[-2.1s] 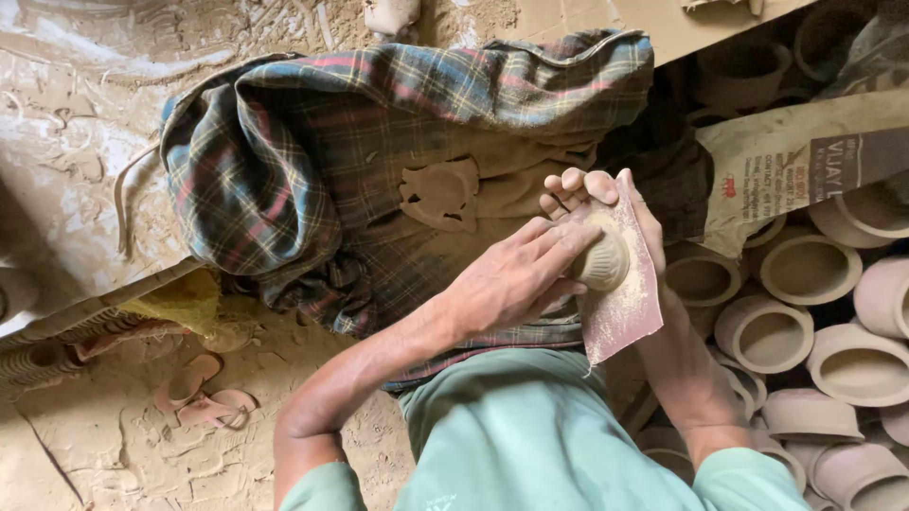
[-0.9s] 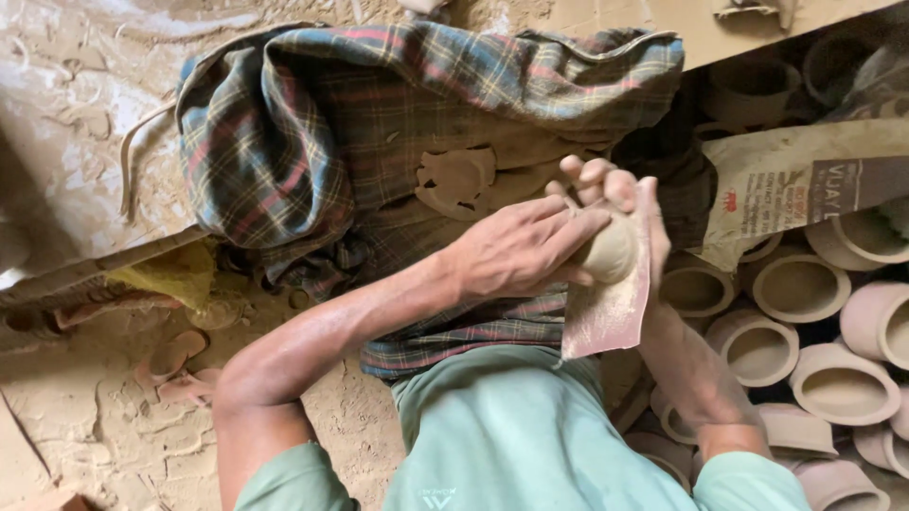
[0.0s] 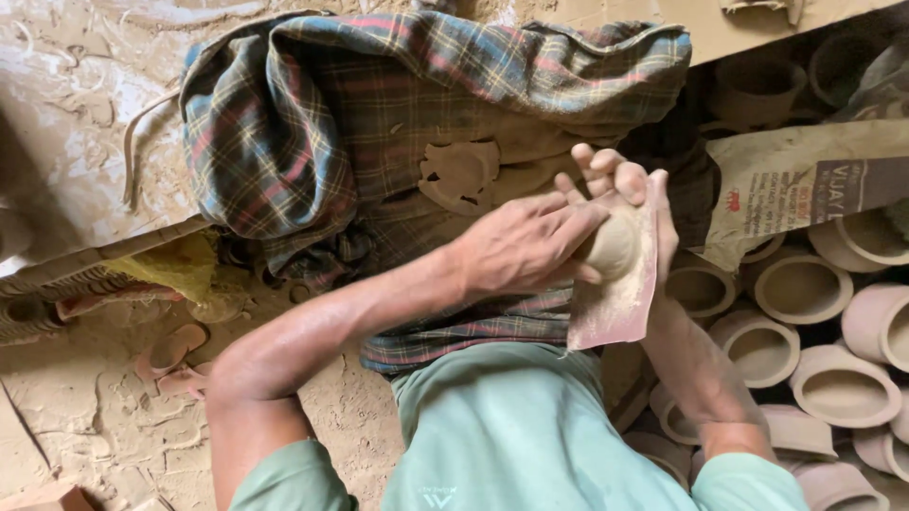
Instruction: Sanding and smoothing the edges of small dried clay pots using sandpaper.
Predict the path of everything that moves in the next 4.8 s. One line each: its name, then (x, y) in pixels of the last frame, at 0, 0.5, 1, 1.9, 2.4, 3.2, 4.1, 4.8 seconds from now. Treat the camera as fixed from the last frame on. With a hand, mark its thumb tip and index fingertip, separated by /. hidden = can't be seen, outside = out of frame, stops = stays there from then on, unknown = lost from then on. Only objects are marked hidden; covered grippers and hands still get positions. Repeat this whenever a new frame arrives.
small ribbed clay cup: (609, 243) (594, 216) (488, 221) (450, 227) (341, 232) (401, 277) (427, 240) (511, 222)
pink sandpaper sheet with grey back: (618, 278) (629, 263) (577, 292) (552, 312) (514, 300) (528, 280) stops
torn worn sandpaper scrap: (459, 176) (459, 176) (459, 176) (459, 176) (459, 176) (459, 176) (642, 210) (575, 216)
left hand: (596, 283)/(603, 215) (577, 258)/(589, 188) (449, 183)/(508, 223) (417, 216)/(459, 223) (312, 256)/(339, 204) (370, 311)/(394, 243) (383, 255)/(431, 211) (477, 224)/(512, 200)
right hand: (668, 170)/(632, 199) (680, 160)/(647, 197) (636, 192)/(606, 238) (629, 220)/(588, 261) (560, 222)/(549, 237) (491, 207)/(519, 172) (693, 211)/(670, 178) (608, 220)/(577, 211)

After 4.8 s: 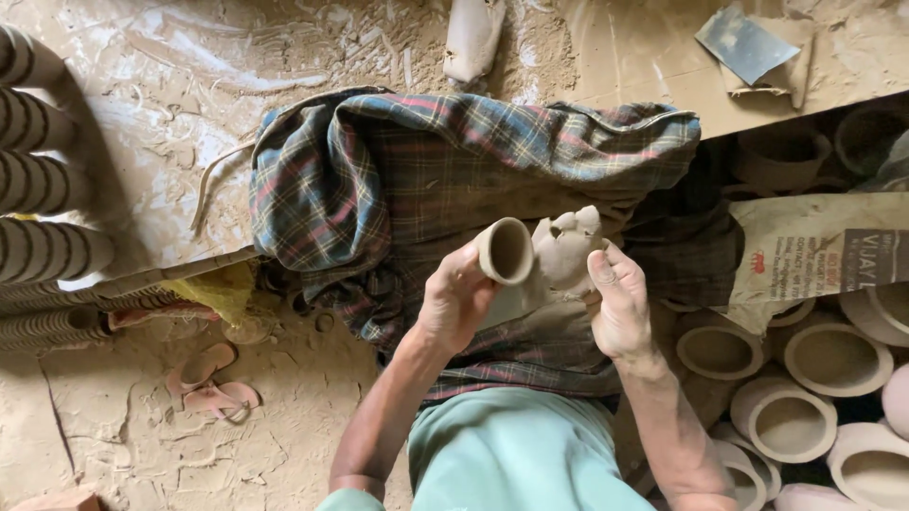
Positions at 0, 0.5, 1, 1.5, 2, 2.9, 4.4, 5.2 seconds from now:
small ribbed clay cup: (504, 251) (516, 249) (517, 245) (526, 253) (522, 266) (571, 292) (585, 256) (567, 257)
torn worn sandpaper scrap: (568, 251) (577, 255) (579, 269) (598, 274) (612, 278) (593, 299) (618, 254) (601, 261)
left hand: (470, 250)/(508, 232) (481, 242)/(521, 234) (487, 242)/(519, 229) (495, 245)/(530, 233) (520, 286)/(512, 239) (579, 298)/(587, 294) (579, 284)/(577, 218) (569, 276)/(569, 220)
right hand: (597, 256)/(569, 246) (607, 259)/(588, 247) (658, 245)/(605, 238) (638, 226)/(585, 191) (625, 209)/(617, 236) (615, 323)/(587, 291) (636, 183)/(614, 214) (614, 219)/(573, 216)

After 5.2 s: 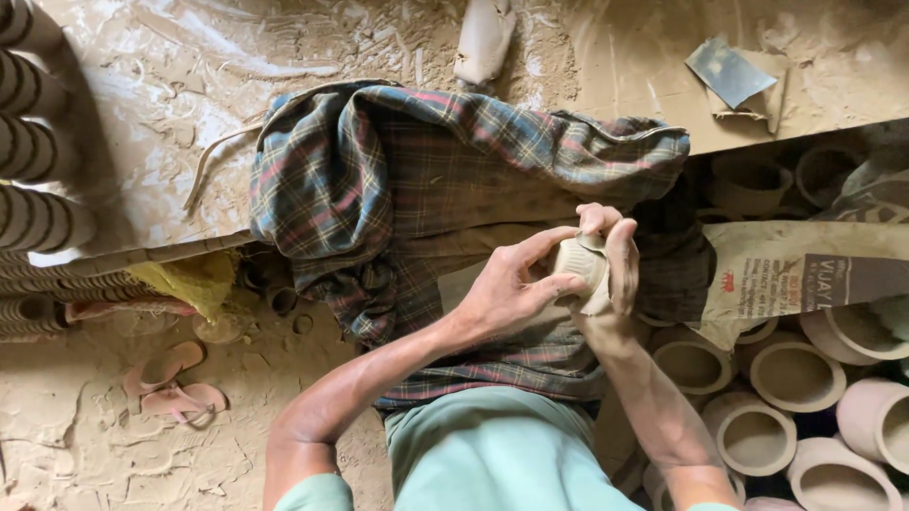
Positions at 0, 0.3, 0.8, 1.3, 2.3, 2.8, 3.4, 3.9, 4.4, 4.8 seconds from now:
small ribbed clay cup: (577, 267) (581, 267) (586, 280) (604, 279) (612, 275) (610, 275) (616, 279) (616, 283) (605, 270) (611, 275)
torn worn sandpaper scrap: (599, 277) (598, 271) (609, 264) (632, 277) (628, 275) (628, 280) (637, 291) (633, 300) (621, 281) (631, 287)
left hand: (578, 284)/(578, 233) (583, 285)/(582, 237) (561, 307)/(594, 257) (595, 308)/(592, 246) (578, 294)/(625, 280) (576, 296)/(619, 287) (606, 281)/(610, 259) (599, 309)/(590, 251) (566, 298)/(604, 285) (601, 301)/(598, 253)
right hand: (624, 232)/(583, 229) (623, 268)/(611, 200) (622, 256)/(593, 207) (650, 284)/(630, 226) (651, 254)/(618, 215) (646, 258)/(610, 209) (656, 285)/(639, 226) (661, 275)/(639, 224) (640, 255)/(605, 214) (654, 270)/(630, 218)

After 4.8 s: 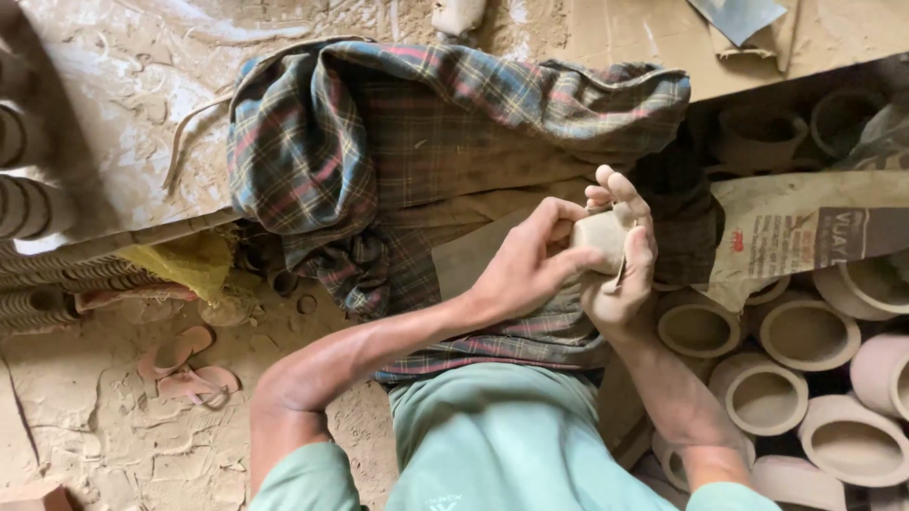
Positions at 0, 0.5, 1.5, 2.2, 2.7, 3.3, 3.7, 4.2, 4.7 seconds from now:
small ribbed clay cup: (601, 241) (606, 251) (544, 226) (567, 229) (577, 222) (531, 285) (540, 289) (519, 264) (529, 275)
torn worn sandpaper scrap: (622, 253) (626, 264) (623, 238) (651, 221) (668, 236) (624, 392) (609, 478) (574, 377) (508, 359)
left hand: (592, 269)/(586, 220) (588, 284)/(603, 229) (512, 215)/(551, 210) (562, 259)/(563, 204) (563, 255)/(591, 217) (502, 250)/(551, 294) (511, 259)/(555, 311) (481, 252)/(528, 257) (521, 291)/(524, 258)
right hand: (645, 232)/(617, 180) (651, 239)/(608, 201) (701, 214)/(615, 187) (672, 229)/(630, 192) (659, 250)/(631, 206) (601, 299)/(581, 256) (589, 327)/(571, 282) (623, 298)/(596, 251) (553, 315)/(546, 233)

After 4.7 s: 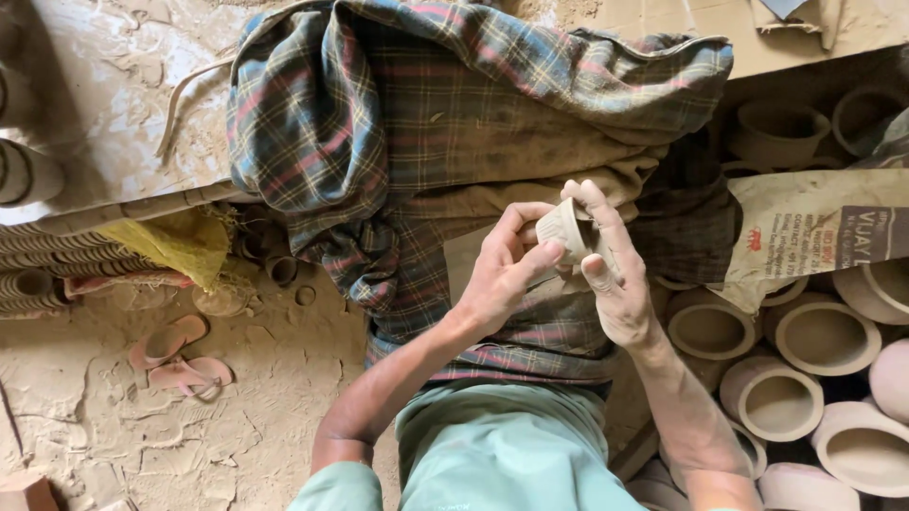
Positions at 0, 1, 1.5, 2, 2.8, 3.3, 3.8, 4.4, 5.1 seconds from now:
small ribbed clay cup: (564, 233) (476, 215) (441, 207) (424, 213) (519, 291) (489, 166) (467, 158) (475, 175) (488, 177)
pink sandpaper sheet with grey back: (469, 255) (469, 255) (469, 255) (469, 255) (577, 197) (562, 186) (658, 171) (692, 172) (706, 172)
torn worn sandpaper scrap: (599, 253) (586, 226) (574, 181) stops
left hand: (555, 248)/(557, 216) (487, 243)/(458, 197) (450, 234)/(420, 192) (433, 238)/(404, 198) (524, 326)/(517, 255) (466, 173)/(490, 150) (426, 154)/(473, 144) (438, 163)/(485, 161) (448, 166)/(502, 163)
right hand: (596, 265)/(586, 186) (624, 207)/(624, 179) (616, 142)/(628, 114) (493, 294)/(470, 229) (581, 204)/(564, 153) (601, 220)/(583, 199) (660, 222)/(669, 181) (687, 227)/(699, 181) (701, 226)/(707, 178)

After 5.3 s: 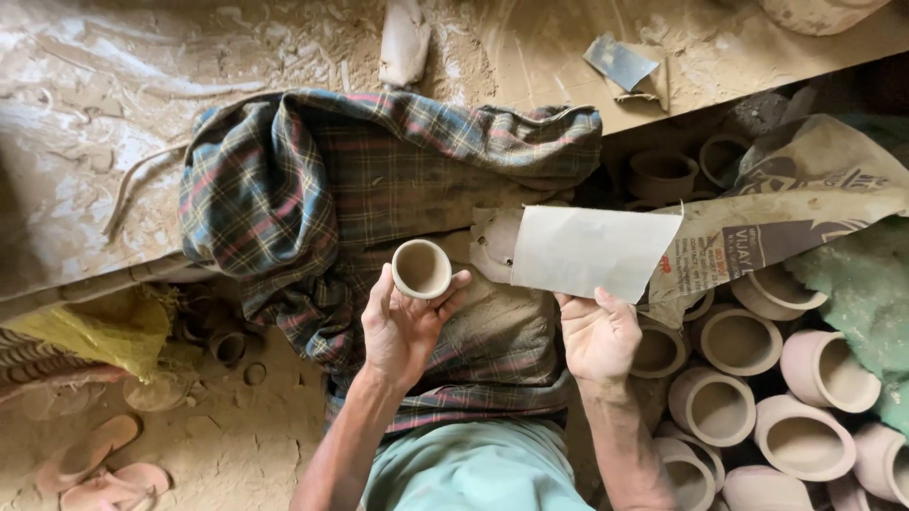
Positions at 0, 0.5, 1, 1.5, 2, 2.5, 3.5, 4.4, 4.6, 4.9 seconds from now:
small ribbed clay cup: (420, 270) (417, 288) (412, 288) (415, 284) (429, 278) (460, 263) (337, 252) (400, 256) (425, 244) (524, 232)
pink sandpaper sheet with grey back: (594, 251) (594, 256) (609, 271) (620, 270) (599, 281) (542, 306) (451, 286) stops
torn worn sandpaper scrap: (494, 244) (494, 244) (494, 244) (494, 244) (494, 244) (494, 244) (494, 244) (646, 213) (647, 218) (631, 226)
left hand: (383, 264)/(430, 255) (381, 281)/(426, 272) (377, 280)/(422, 274) (380, 274)/(427, 271) (394, 267)/(441, 263) (427, 253)/(468, 249) (285, 255)/(352, 236) (360, 246)/(417, 247) (393, 236)/(432, 229) (524, 257)/(513, 206)
right hand: (604, 293)/(603, 252) (630, 268)/(628, 239) (631, 260)/(640, 234) (645, 259)/(652, 233) (634, 269)/(631, 247) (580, 286)/(565, 271) (522, 228)/(548, 207) (674, 158)/(663, 165) (677, 159)/(665, 170) (658, 163)/(651, 183)

